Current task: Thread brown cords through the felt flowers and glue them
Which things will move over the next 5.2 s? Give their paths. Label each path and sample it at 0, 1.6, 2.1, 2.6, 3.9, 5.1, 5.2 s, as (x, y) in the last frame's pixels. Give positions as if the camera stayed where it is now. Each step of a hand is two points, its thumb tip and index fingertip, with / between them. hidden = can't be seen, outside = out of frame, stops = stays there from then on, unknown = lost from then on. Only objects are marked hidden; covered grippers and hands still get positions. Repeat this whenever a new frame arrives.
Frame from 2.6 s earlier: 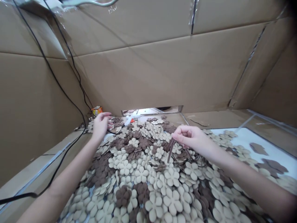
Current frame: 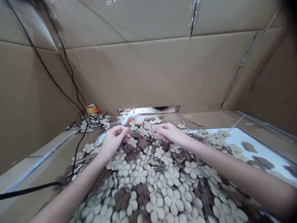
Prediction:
white hot glue gun: (127, 118) (120, 103) (134, 99) (147, 111) (147, 125) (143, 141) (142, 149)
folded brown cord: (125, 138) (53, 178) (76, 151) (100, 123) (101, 130) hidden hidden
left hand: (130, 129)/(129, 133) (64, 156)/(67, 159) (98, 130)/(100, 134) (102, 116)/(103, 123) (106, 117)/(111, 122) (91, 149)/(94, 155) (98, 158)/(100, 163)
right hand: (154, 128)/(151, 133) (121, 107)/(122, 106) (137, 108)/(132, 107) (148, 122)/(145, 115) (144, 136)/(144, 132) (148, 148)/(147, 145) (151, 152)/(145, 149)

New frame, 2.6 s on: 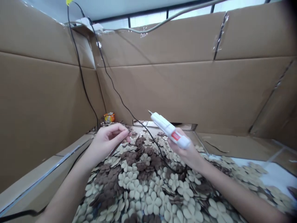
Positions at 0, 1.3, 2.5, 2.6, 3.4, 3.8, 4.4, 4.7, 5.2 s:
white hot glue gun: (169, 130) (166, 147) (160, 164) (157, 172) (162, 187) (162, 188) (163, 188) stops
folded brown cord: (125, 138) (126, 145) hidden hidden hidden hidden hidden hidden hidden
left hand: (129, 131)/(127, 137) (132, 133)/(134, 138) (111, 161)/(111, 166) (116, 171)/(116, 177) (121, 194)/(128, 195) (122, 194)/(130, 193) (123, 197)/(129, 198) (122, 197)/(126, 202) (122, 200)/(126, 209)
right hand: (169, 142)/(166, 133) (165, 158)/(164, 153) (166, 171)/(165, 166) (168, 175)/(162, 170) (173, 183)/(166, 181) (173, 184)/(167, 182) (173, 184)/(168, 181) (174, 183)/(169, 182) (175, 184)/(171, 182)

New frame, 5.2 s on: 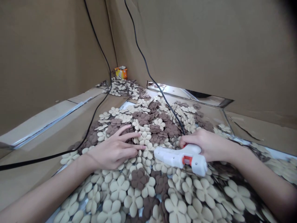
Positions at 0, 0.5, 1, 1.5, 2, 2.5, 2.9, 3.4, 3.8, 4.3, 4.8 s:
white hot glue gun: (181, 159) (182, 156) (185, 154) (191, 121) (178, 93) (231, 92) (232, 105) (232, 122) stops
beige felt flower: (148, 151) (148, 151) (148, 151) (148, 151) (148, 151) (148, 151) (148, 151) (148, 151) (148, 151) (164, 150) (171, 144)
left hand: (130, 152)/(133, 160) (131, 154)/(136, 160) (132, 156)/(140, 161) (131, 141)/(134, 147) (129, 140)/(136, 141) (122, 138)/(130, 139) (125, 136)/(129, 137) (132, 142)/(135, 143) (143, 138)/(138, 144) (156, 144)/(151, 150) (160, 141)/(155, 147)
right hand: (189, 154)/(184, 152) (193, 155)/(187, 154) (197, 156)/(191, 156) (196, 128)/(188, 117) (185, 103)/(181, 92) (213, 97)/(210, 98) unknown

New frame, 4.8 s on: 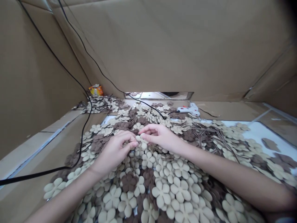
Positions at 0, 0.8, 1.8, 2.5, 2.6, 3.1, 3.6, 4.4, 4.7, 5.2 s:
right hand: (141, 137)/(138, 135) (140, 139)/(138, 136) (144, 145)/(140, 136) (140, 144)/(140, 135) (141, 144)/(141, 135) (143, 144)/(141, 135) (145, 145)/(141, 136) (142, 142)/(141, 134) stops

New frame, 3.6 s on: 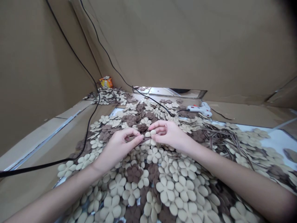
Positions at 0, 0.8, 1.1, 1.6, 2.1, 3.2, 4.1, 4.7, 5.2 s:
folded brown cord: (144, 140) (140, 138) (141, 141) (141, 137) (141, 138) hidden hidden (143, 134) (141, 137)
left hand: (144, 136)/(141, 141) (145, 140)/(142, 142) (143, 137)/(141, 141) (146, 139)/(144, 143) (147, 140)/(142, 145) (143, 136)/(141, 142) (144, 135)/(140, 142) (143, 136)/(138, 144) (137, 132)/(135, 138)
right hand: (153, 140)/(149, 131) (150, 137)/(149, 129) (150, 137)/(149, 130) (150, 137)/(148, 129) (150, 137)/(148, 129) (149, 135)/(148, 130) stops

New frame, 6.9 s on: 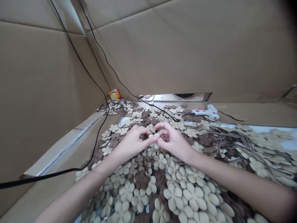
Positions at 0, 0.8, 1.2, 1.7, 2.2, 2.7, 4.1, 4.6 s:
beige felt flower: (154, 138) (155, 132) (155, 133) (154, 134) (153, 134) stops
left hand: (156, 137)/(153, 139) (156, 131)/(152, 137) (156, 132)/(154, 138) (156, 134)/(153, 139) (156, 132)/(155, 136) stops
right hand: (156, 140)/(154, 129) (158, 129)/(158, 123) (158, 131)/(158, 123) (157, 133)/(158, 123) (156, 137)/(157, 134) (157, 135)/(158, 135) (158, 135)/(158, 135) (158, 134)/(162, 126)

